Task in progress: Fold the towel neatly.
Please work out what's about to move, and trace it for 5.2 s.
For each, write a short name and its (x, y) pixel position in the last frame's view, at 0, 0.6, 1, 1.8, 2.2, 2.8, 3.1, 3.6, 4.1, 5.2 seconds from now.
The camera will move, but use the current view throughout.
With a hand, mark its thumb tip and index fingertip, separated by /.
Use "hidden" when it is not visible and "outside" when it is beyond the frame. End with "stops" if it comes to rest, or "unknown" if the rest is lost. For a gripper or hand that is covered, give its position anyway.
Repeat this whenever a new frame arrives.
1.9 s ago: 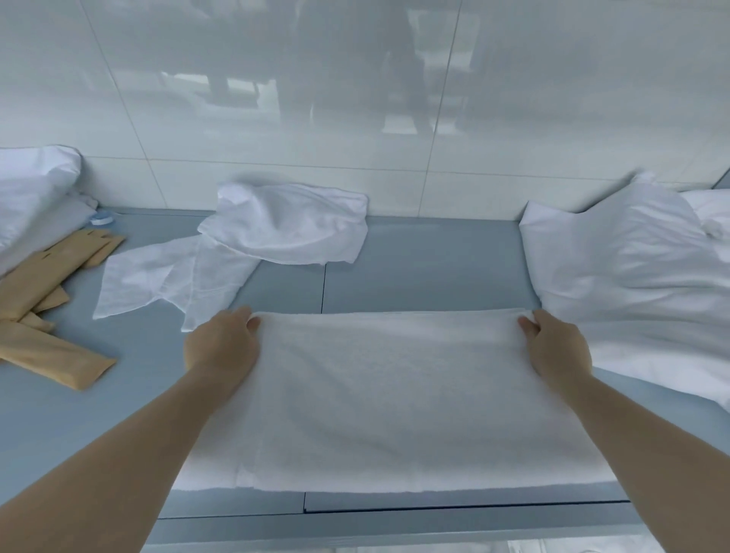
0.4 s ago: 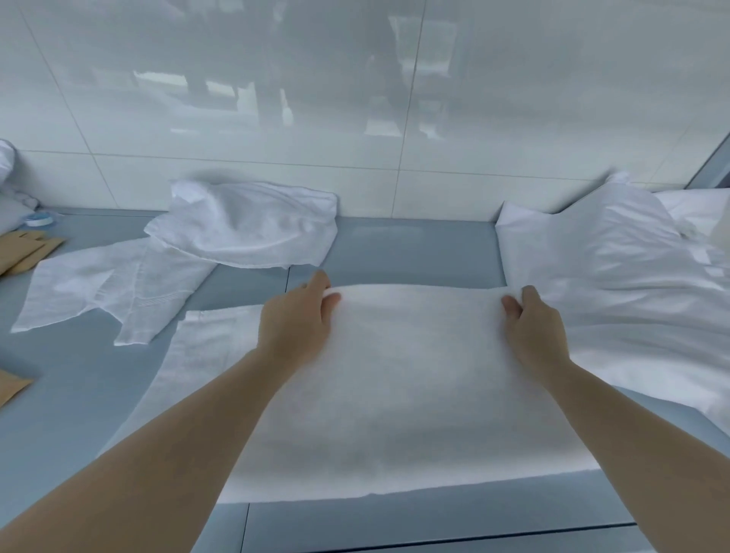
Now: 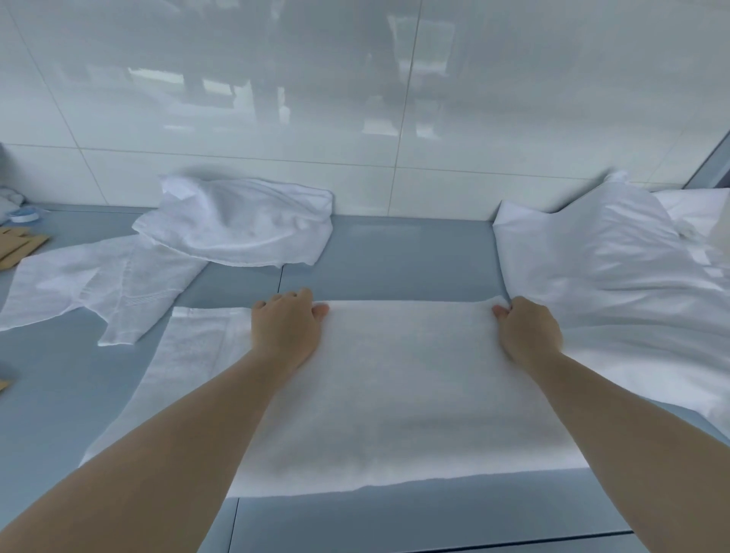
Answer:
folded white towel: (354, 390) (348, 382) (356, 381) (356, 381) (349, 380) (395, 403) (426, 418) (409, 400) (418, 364) (440, 333)
left hand: (319, 298)/(306, 308) (230, 302)/(211, 303) (287, 334)/(288, 308) (327, 417)/(310, 363) (270, 437)/(244, 373) (279, 400)/(281, 342) (349, 370)/(321, 329) (379, 343)/(376, 301) (393, 364)/(379, 321) (416, 406)/(407, 357)
right hand: (502, 304)/(511, 316) (309, 298)/(311, 295) (295, 337)/(285, 316) (343, 412)/(341, 364) (389, 379)/(399, 333) (351, 377)/(365, 333) (387, 364)/(421, 335) (382, 359)/(387, 321) (404, 316)/(412, 291) (431, 402)/(435, 359)

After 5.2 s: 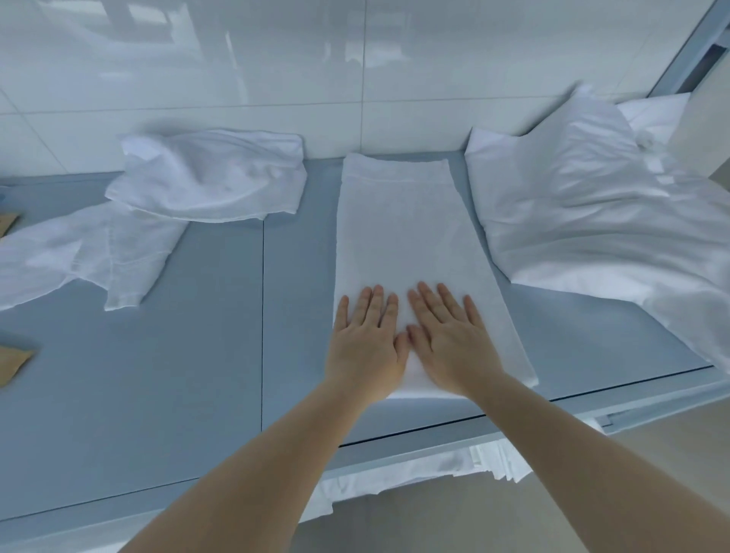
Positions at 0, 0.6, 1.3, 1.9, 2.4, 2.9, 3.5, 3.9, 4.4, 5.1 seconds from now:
folded white towel: (416, 262) (413, 273) (414, 328) outside (426, 346) (407, 357) (408, 359) (404, 343) (410, 336) (447, 316)
left hand: (401, 326)/(390, 287) (408, 443)/(397, 351) (328, 493)/(382, 444) outside (325, 248)/(307, 274) (330, 293)/(320, 306) (389, 321)/(378, 279) (384, 304)/(367, 268) (388, 348)/(384, 308) (444, 321)/(423, 282)
right hand: (413, 321)/(414, 286) (439, 438)/(451, 347) (533, 483)/(481, 433) outside (532, 239)/(556, 265) (479, 286)/(486, 293) (395, 316)/(397, 281) (405, 295)/(400, 265) (398, 352)/(395, 311) (455, 310)/(463, 269)

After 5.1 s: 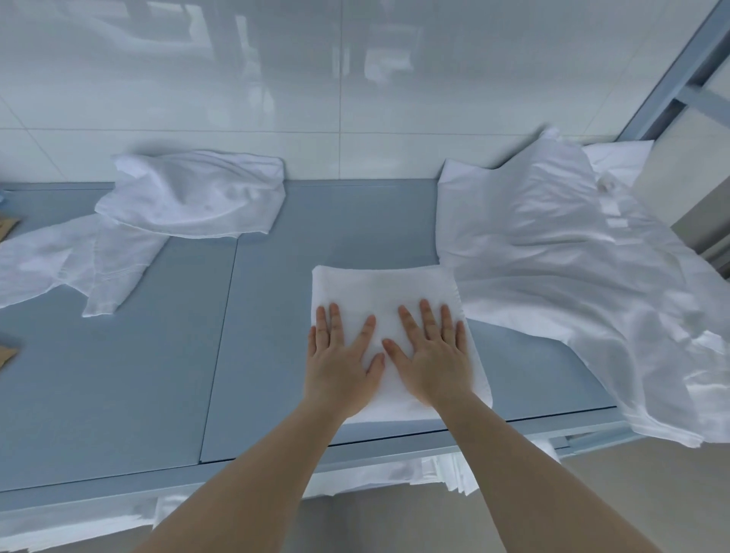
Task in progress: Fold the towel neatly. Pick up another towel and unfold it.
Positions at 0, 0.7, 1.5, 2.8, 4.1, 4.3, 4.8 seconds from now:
folded white towel: (394, 340) (413, 335) stops
white towel with label: (151, 219) (151, 219) (151, 219) (146, 221) (84, 408) (27, 496) outside
left hand: (379, 349)/(366, 310) (337, 341)/(316, 310) (55, 359)/(30, 327) (58, 299)/(79, 278) outside outside unknown
right hand: (389, 340)/(404, 301) (396, 329)/(407, 302) (174, 354)/(189, 323) (136, 302)/(129, 287) (122, 538)/(109, 512) outside unknown

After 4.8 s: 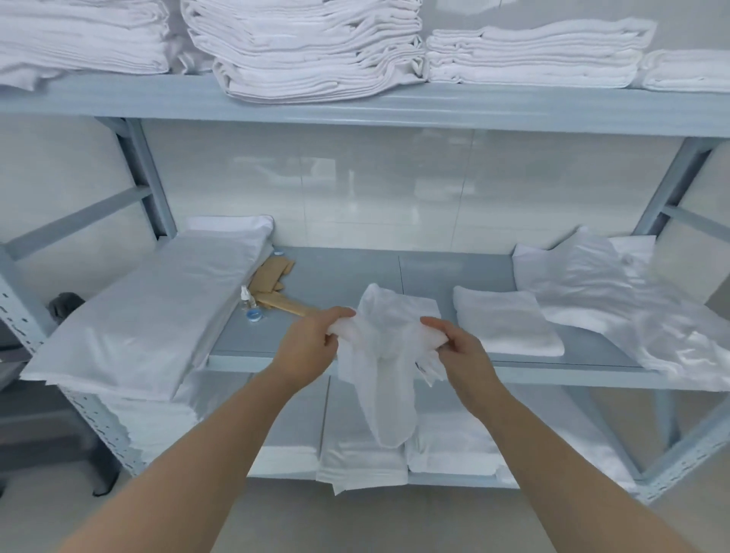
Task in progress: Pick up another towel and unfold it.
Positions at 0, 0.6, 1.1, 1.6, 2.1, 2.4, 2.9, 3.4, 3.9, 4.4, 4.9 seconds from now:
white towel with label: (386, 353) (379, 382) (403, 434) (432, 445) (410, 460) (403, 431) (373, 403) (352, 382) (394, 396) (399, 406) (386, 382)
left hand: (328, 336)/(351, 314) (219, 220)/(216, 246) (271, 249)/(271, 264) (386, 271)/(395, 286) (427, 266)/(429, 299) (386, 247)/(386, 271) (356, 209)/(371, 223) (290, 169)/(305, 182) (352, 212)/(353, 222) (379, 235)/(379, 255) (390, 244)/(381, 269)
right hand: (441, 354)/(421, 326) (563, 255)/(553, 268) (622, 285)/(615, 288) (485, 282)/(472, 303) (414, 296)/(396, 281) (452, 279)/(441, 255) (419, 313)/(440, 324) (478, 216)/(487, 197) (462, 239)/(471, 218) (384, 231)/(413, 246) (427, 228)/(434, 191)

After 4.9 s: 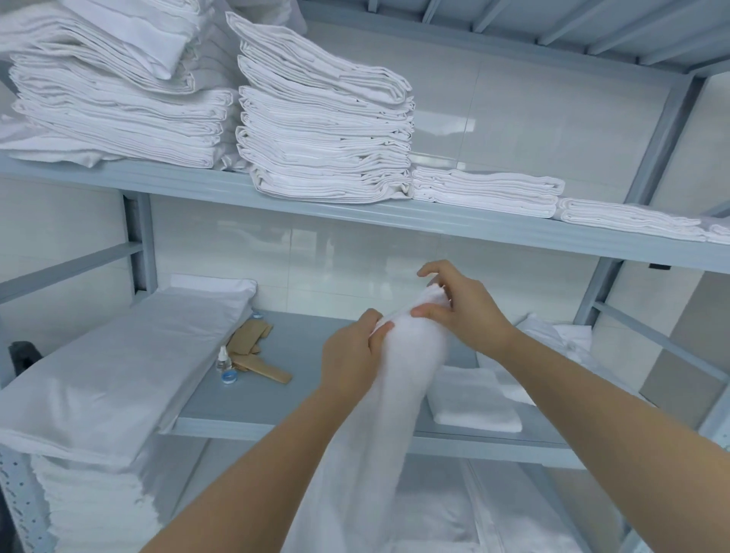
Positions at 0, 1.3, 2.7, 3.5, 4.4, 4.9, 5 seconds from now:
white towel with label: (371, 439) (406, 445) (419, 430) (462, 367) (449, 464) (434, 414) (437, 400)
left hand: (382, 319)/(372, 338) (393, 373)/(390, 378) (394, 371)/(397, 367) (398, 364)/(389, 378) (429, 368)/(433, 367) (388, 383)/(391, 385) (374, 386)/(377, 388)
right hand: (411, 308)/(417, 282) (412, 319)/(409, 317) (409, 330)/(430, 327) (506, 258)/(530, 254) (429, 376)/(443, 368) (481, 305)/(496, 300) (495, 289)/(509, 286)

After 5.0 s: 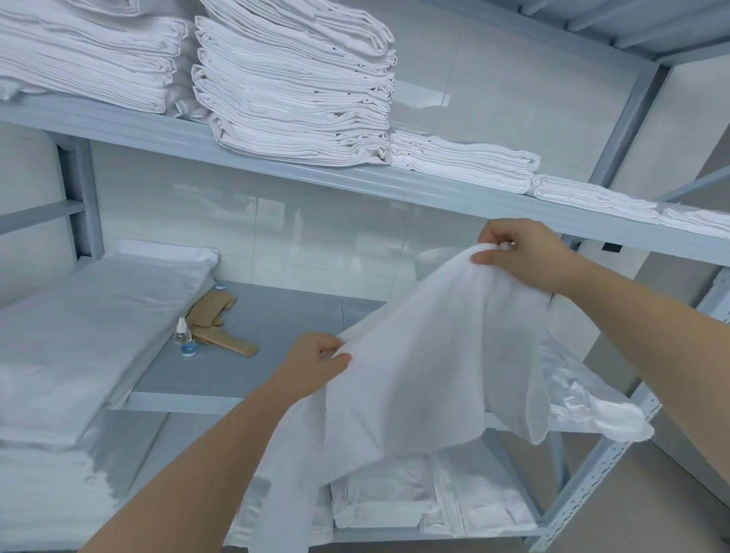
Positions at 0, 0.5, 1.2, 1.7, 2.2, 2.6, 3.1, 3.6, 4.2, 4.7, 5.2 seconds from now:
white towel with label: (411, 371) (414, 381) (423, 435) (412, 419) (434, 379) (428, 396) (401, 445) (379, 438) (376, 437) (372, 437) (369, 430)
left hand: (346, 357)/(350, 359) (352, 321)/(359, 322) (415, 327)/(421, 329) (364, 334)/(365, 337) (321, 337)/(323, 338) (369, 287)/(372, 289) (397, 334)/(400, 332) (386, 317)/(393, 310) (381, 313)/(385, 319) (366, 302)/(365, 306) (375, 298)/(381, 291)
right hand: (473, 260)/(487, 257) (491, 285)/(503, 286) (417, 341)/(414, 325) (411, 314)/(422, 324) (468, 292)/(477, 304) (466, 331)/(466, 328) (394, 347)/(408, 360) (386, 328)/(397, 325) (393, 325)/(404, 336) (398, 332)/(402, 326) (416, 327)/(415, 320)

